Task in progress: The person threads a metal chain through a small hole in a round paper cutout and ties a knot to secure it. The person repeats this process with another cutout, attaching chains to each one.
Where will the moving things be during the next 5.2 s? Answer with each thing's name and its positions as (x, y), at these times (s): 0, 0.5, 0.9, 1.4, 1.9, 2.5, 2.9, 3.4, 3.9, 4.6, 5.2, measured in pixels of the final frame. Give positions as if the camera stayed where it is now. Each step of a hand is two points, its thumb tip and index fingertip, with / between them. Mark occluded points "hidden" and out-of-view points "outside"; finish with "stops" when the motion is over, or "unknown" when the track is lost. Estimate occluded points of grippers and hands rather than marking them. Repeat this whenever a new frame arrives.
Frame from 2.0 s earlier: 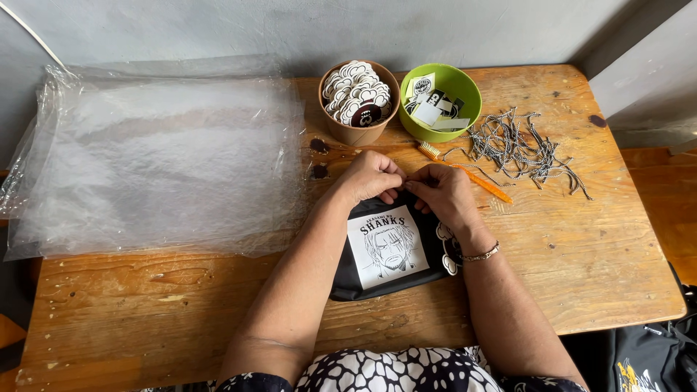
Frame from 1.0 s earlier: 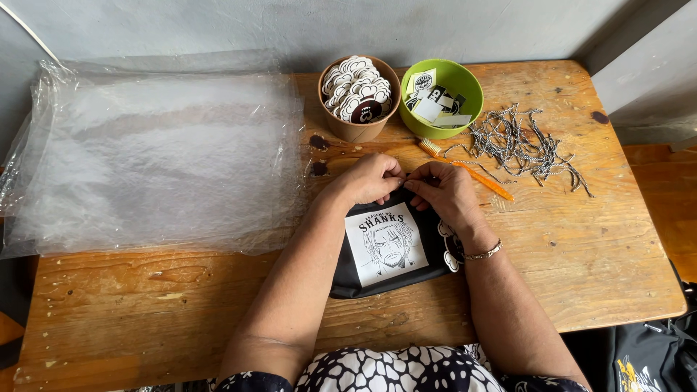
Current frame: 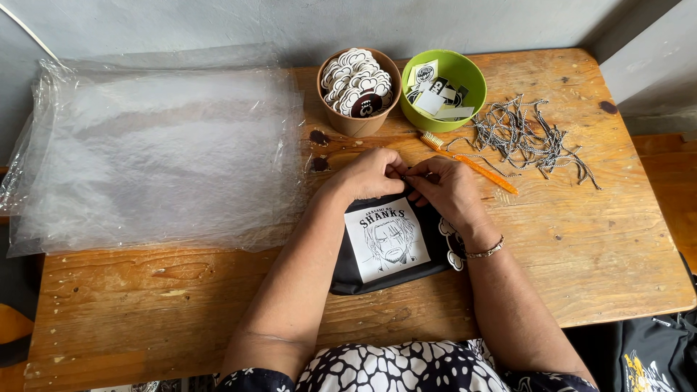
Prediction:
skull and crossbones paper tag: (454, 244) (458, 243) (456, 244) (454, 239) (455, 239) (451, 243) (450, 242) (452, 241) (459, 240) (440, 229) (426, 223)
thin black and white tag string: (404, 175) (409, 170) (407, 171) (407, 169) (408, 168) (408, 171) (404, 173) (403, 176) (422, 186) (426, 190) (421, 176)
left hand: (406, 186)/(405, 176) (406, 173)/(408, 167) (407, 174)/(409, 165) (407, 174)/(408, 163) (408, 174)/(407, 160) (408, 177)/(406, 165) (407, 175)/(406, 165) (408, 176)/(402, 159) (405, 164)/(406, 149) (426, 178)/(432, 167) (425, 189)/(416, 180)
right hand: (409, 183)/(407, 180) (415, 177)/(413, 172) (412, 178)/(411, 176) (410, 178)/(411, 171) (411, 178)/(411, 171) (409, 179)/(411, 175) (402, 181)/(406, 171) (405, 183)/(408, 173) (423, 172)/(415, 163) (441, 144)/(442, 132) (411, 141)/(410, 124)

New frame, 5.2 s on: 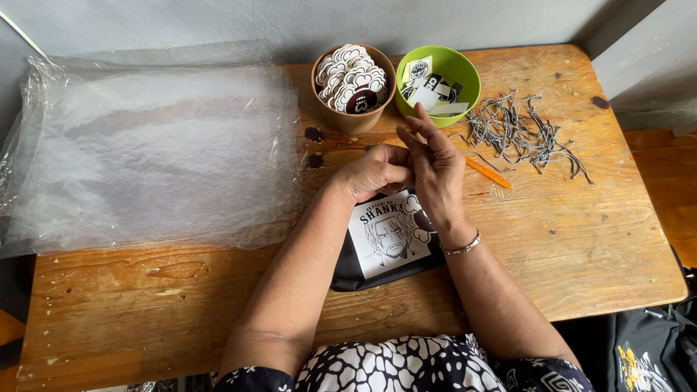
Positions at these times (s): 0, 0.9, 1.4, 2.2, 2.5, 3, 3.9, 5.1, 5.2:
skull and crossbones paper tag: (423, 219) (422, 208) (423, 202) (424, 197) (421, 194) (421, 194) (421, 194) (433, 214) (432, 217)
thin black and white tag string: (417, 171) (410, 151) (414, 156) (416, 165) (416, 159) (412, 157) (416, 161) (421, 170) (419, 167)
left hand: (421, 185)/(412, 176) (406, 151)/(409, 126) (407, 149)/(413, 136) (412, 174)/(427, 158) (411, 162)/(419, 153) (407, 155)/(411, 132) (420, 153)/(418, 157) (420, 165)/(419, 161) (418, 165)/(417, 162)
right hand: (406, 136)/(405, 120) (408, 166)/(406, 167) (409, 164)/(410, 174) (420, 176)/(420, 167) (418, 164)/(417, 155) (423, 172)/(416, 161) (436, 151)/(446, 134) (434, 165)/(432, 159) (427, 170)/(425, 162)

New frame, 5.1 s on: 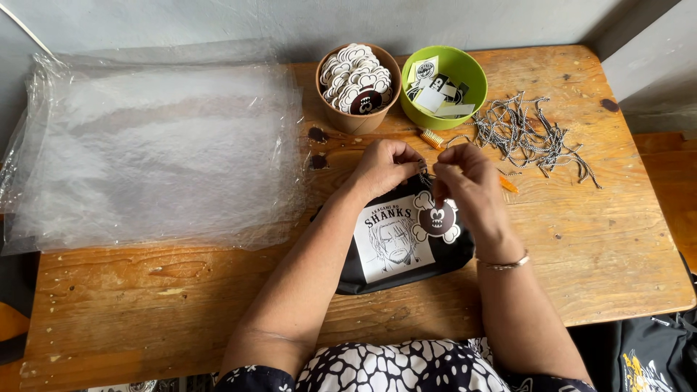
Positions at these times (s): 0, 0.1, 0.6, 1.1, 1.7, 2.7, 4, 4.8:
thin black and white tag string: (426, 173) (423, 169) (419, 160) (417, 161) (418, 158) (430, 159) (418, 170) (420, 164)
left hand: (425, 168)/(423, 163) (423, 167)/(422, 164) (417, 157)/(420, 151) (414, 158)/(416, 151) (411, 156)/(408, 127) (421, 161)/(421, 158) (418, 171)/(422, 170) (415, 161)/(415, 168)
right hand: (439, 168)/(437, 162) (431, 173)/(429, 165) (414, 172)/(415, 174) (417, 166)/(417, 169) (415, 161)/(419, 165) (420, 163)/(423, 169) (422, 175)/(423, 171) (422, 169)/(426, 165)

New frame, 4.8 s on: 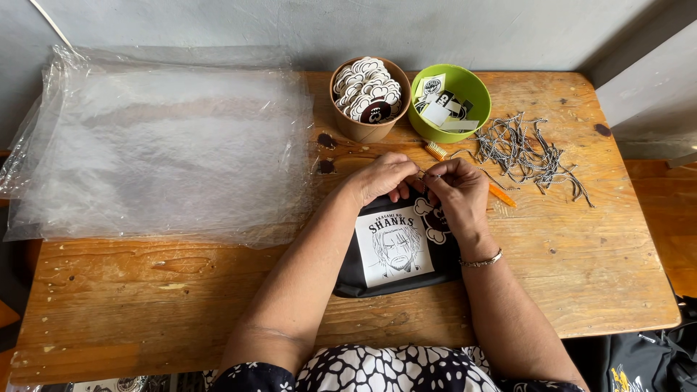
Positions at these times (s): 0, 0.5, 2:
left hand: (420, 170)/(419, 177) (428, 178)/(424, 179) (429, 225)/(432, 228)
right hand: (427, 178)/(430, 175) (427, 180)/(433, 176) (438, 205)/(443, 181)

